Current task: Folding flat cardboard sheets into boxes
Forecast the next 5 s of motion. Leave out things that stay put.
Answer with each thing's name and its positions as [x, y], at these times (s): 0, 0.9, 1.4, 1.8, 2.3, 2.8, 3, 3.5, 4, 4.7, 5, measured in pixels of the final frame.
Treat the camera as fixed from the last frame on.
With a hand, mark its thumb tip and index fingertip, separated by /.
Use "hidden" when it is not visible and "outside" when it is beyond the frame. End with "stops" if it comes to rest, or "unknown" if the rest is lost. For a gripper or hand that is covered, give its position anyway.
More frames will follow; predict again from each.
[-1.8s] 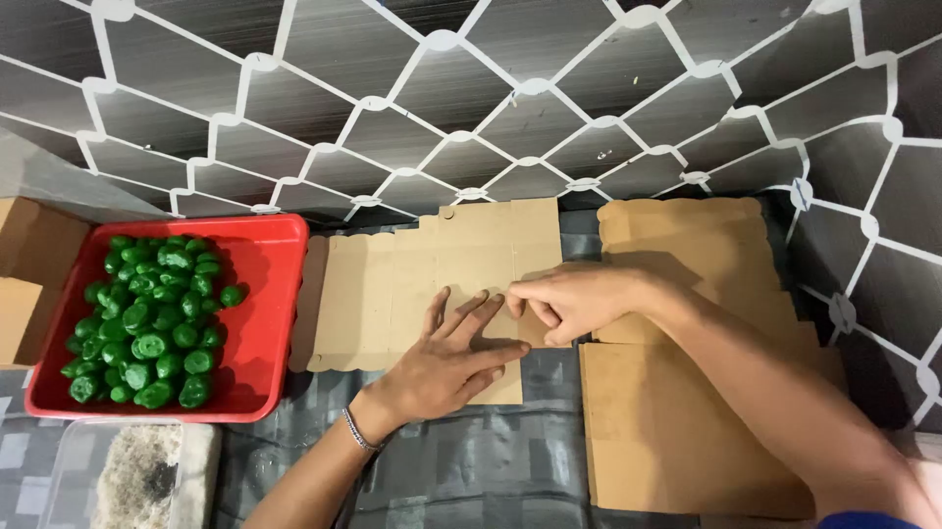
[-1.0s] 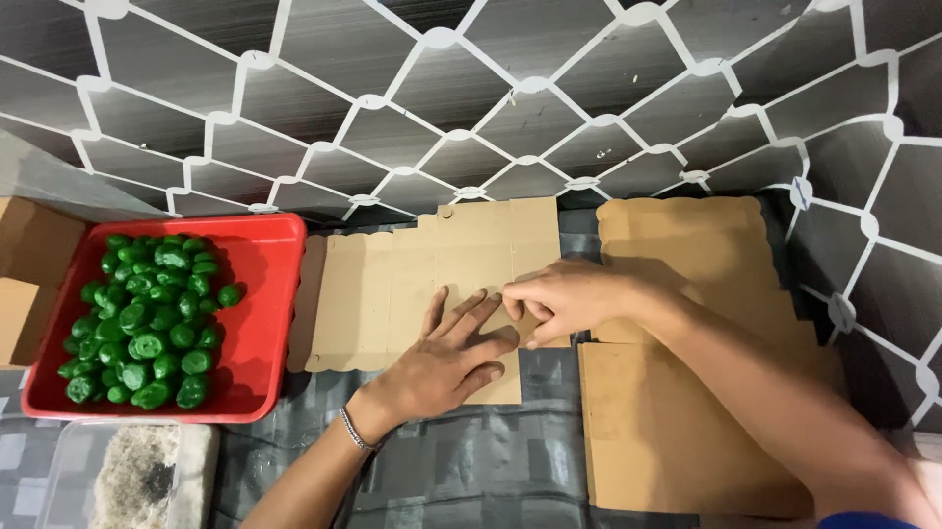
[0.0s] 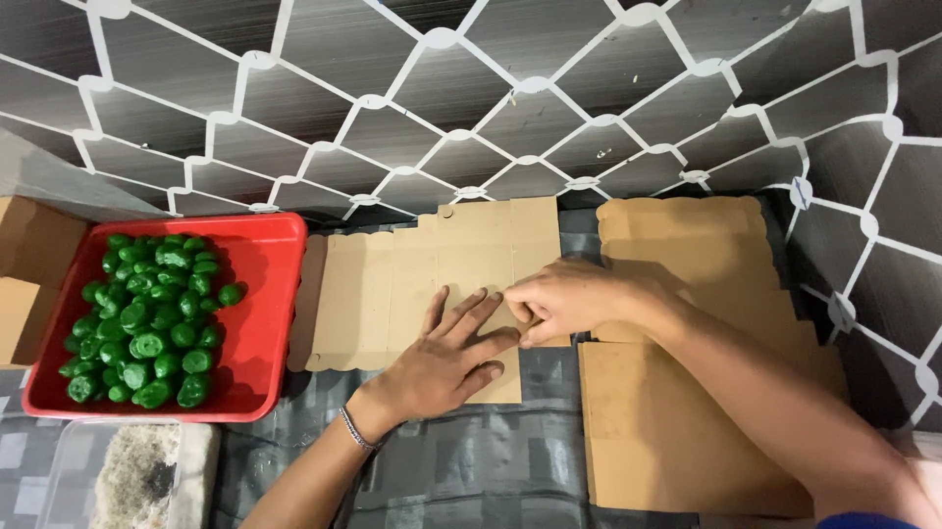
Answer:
right hand: [530, 346]/[534, 320] [530, 348]/[530, 322] [541, 349]/[529, 321] [559, 349]/[529, 323] [546, 343]/[527, 325] [552, 349]/[529, 327] [545, 348]/[529, 324] [538, 347]/[530, 323] [544, 347]/[538, 327] [559, 346]/[548, 327] [566, 348]/[549, 327]

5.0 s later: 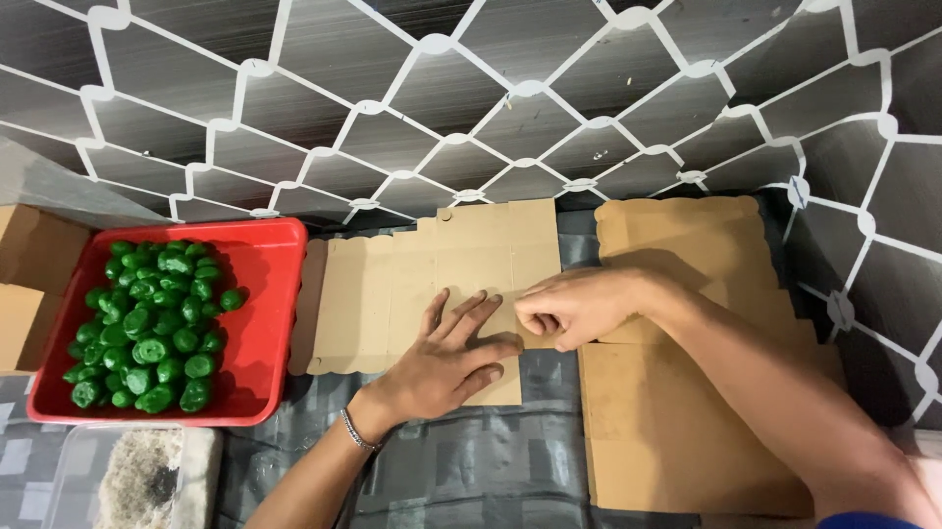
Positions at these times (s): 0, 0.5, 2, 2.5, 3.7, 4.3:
right hand: [565, 350]/[547, 330] [554, 347]/[542, 330] [520, 350]/[545, 322] [566, 347]/[539, 327] [567, 355]/[541, 332] [527, 350]/[536, 321]

